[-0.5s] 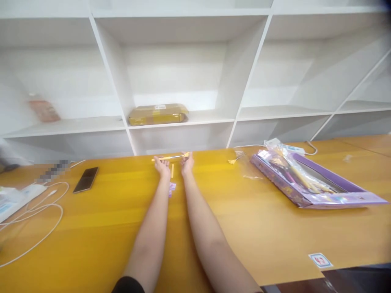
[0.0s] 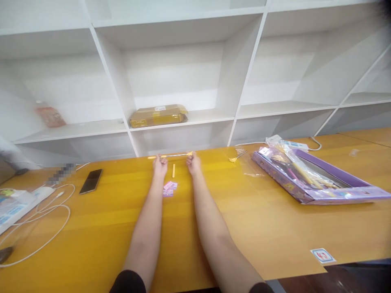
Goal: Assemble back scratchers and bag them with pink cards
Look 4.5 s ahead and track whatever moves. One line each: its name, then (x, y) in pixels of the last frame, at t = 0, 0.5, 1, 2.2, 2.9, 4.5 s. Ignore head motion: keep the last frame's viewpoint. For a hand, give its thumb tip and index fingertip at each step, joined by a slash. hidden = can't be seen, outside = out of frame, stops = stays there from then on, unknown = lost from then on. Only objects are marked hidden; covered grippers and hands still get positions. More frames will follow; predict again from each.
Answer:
yellow telescopic back scratcher: (171, 155) (175, 160) (176, 161) (175, 160) (174, 162) (177, 165)
left hand: (156, 152)/(160, 153) (125, 158)/(129, 157) (122, 161)/(124, 165) (137, 158)/(139, 163) (160, 156)/(165, 161) (121, 161)/(125, 168)
right hand: (196, 147)/(189, 153) (231, 147)/(223, 152) (228, 151)/(221, 153) (217, 151)/(208, 154) (194, 157)/(185, 160) (234, 154)/(225, 155)

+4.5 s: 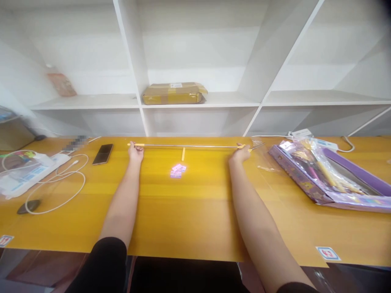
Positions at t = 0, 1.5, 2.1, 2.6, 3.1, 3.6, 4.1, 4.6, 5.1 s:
yellow telescopic back scratcher: (186, 146) (184, 142) (185, 143) (195, 144) (187, 136) (182, 137) (177, 134) (203, 125) (203, 116)
clear plastic bag: (263, 155) (263, 155) (263, 155) (263, 155) (263, 155) (261, 150) (264, 152) (217, 136) (207, 135)
left hand: (129, 136)/(134, 143) (154, 135)/(158, 142) (177, 138)/(179, 142) (184, 147)/(184, 148) (180, 144)/(180, 143) (180, 145)/(181, 139) (179, 148)/(183, 144) (203, 135)/(204, 141) (213, 139)/(209, 142)

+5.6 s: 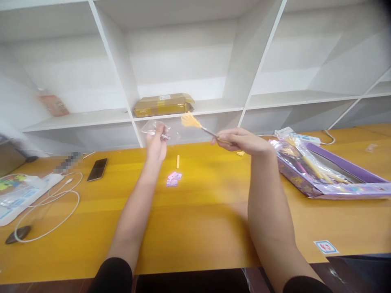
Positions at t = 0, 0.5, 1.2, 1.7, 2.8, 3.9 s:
yellow telescopic back scratcher: (210, 133) (191, 145) (181, 142) (184, 138) (179, 134) (153, 132)
clear plastic bag: (159, 131) (149, 133) (123, 120) (152, 119) (159, 123) (135, 124)
left hand: (163, 121)/(162, 127) (132, 116)/(149, 123) (131, 117)/(148, 117) (149, 115)/(164, 115) (182, 128)/(190, 128) (141, 118)/(149, 114)
right hand: (218, 135)/(215, 143) (207, 146)/(200, 157) (195, 145)/(189, 156) (192, 143)/(191, 150) (186, 141)/(182, 133) (180, 147)/(181, 144)

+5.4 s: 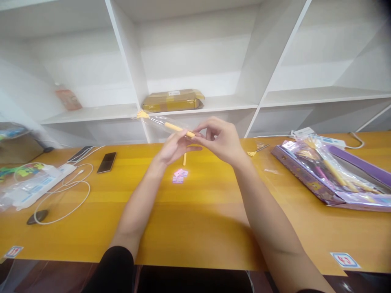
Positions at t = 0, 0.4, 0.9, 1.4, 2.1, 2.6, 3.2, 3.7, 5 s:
yellow telescopic back scratcher: (166, 125) (158, 122) (172, 123) (182, 124) (185, 123) (188, 123) (195, 121) (199, 146) (162, 162)
clear plastic bag: (158, 121) (149, 118) (168, 119) (179, 120) (182, 119) (185, 116) (194, 109) (200, 140) (162, 158)
left hand: (189, 128)/(195, 136) (184, 130)/(190, 134) (192, 132)/(192, 132) (197, 134)/(192, 140) (197, 138)/(193, 145) (199, 146)/(203, 142) (196, 154)/(203, 150) (192, 169)/(198, 169) (171, 150)/(168, 149)
right hand: (190, 137)/(194, 134) (192, 152)/(190, 134) (192, 142)/(189, 147) (189, 148)/(188, 152) (190, 146)/(190, 150) (191, 149)/(198, 140) (196, 155)/(202, 152) (203, 134)/(201, 131) (184, 177)/(181, 175)

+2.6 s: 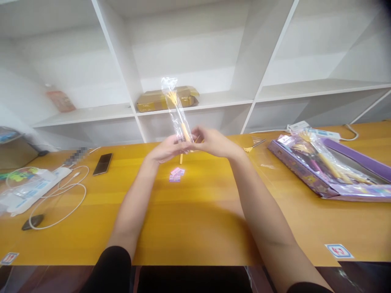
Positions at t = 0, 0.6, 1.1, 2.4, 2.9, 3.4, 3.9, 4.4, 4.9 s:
yellow telescopic back scratcher: (181, 121) (188, 120) (193, 145) (157, 162) (158, 161) (175, 157) (186, 166) (185, 194) (186, 198)
clear plastic bag: (177, 115) (185, 107) (193, 138) (157, 158) (158, 157) (172, 155) (188, 162) (188, 192) (189, 195)
pink card: (178, 172) (178, 172) (178, 172) (177, 174) (179, 172) (185, 130) (195, 119) (201, 149) (196, 151)
left hand: (192, 145)/(197, 140) (190, 153)/(197, 148) (186, 168)/(193, 168) (166, 150)/(163, 149) (167, 149)/(163, 148) (181, 145)/(182, 136) (198, 156)/(201, 142) (199, 182)/(200, 179) (193, 158)/(194, 162)
right hand: (185, 148)/(191, 139) (189, 154)/(195, 150) (197, 132)/(195, 130) (181, 176)/(178, 174) (182, 176)/(181, 172) (191, 129)/(193, 132) (199, 123)/(201, 127) (199, 150)/(202, 147) (196, 154)/(197, 153)

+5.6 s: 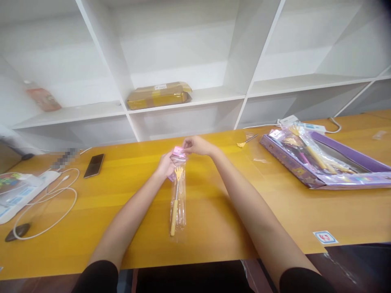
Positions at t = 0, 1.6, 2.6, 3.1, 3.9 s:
yellow telescopic back scratcher: (176, 199) (180, 201) (182, 198) (177, 191) (177, 190)
clear plastic bag: (179, 196) (183, 197) (184, 194) (179, 191) (178, 186)
left hand: (176, 151)/(181, 152) (175, 152)/(179, 151) (181, 149)/(184, 151) (185, 156)/(184, 154) (179, 151)/(179, 151)

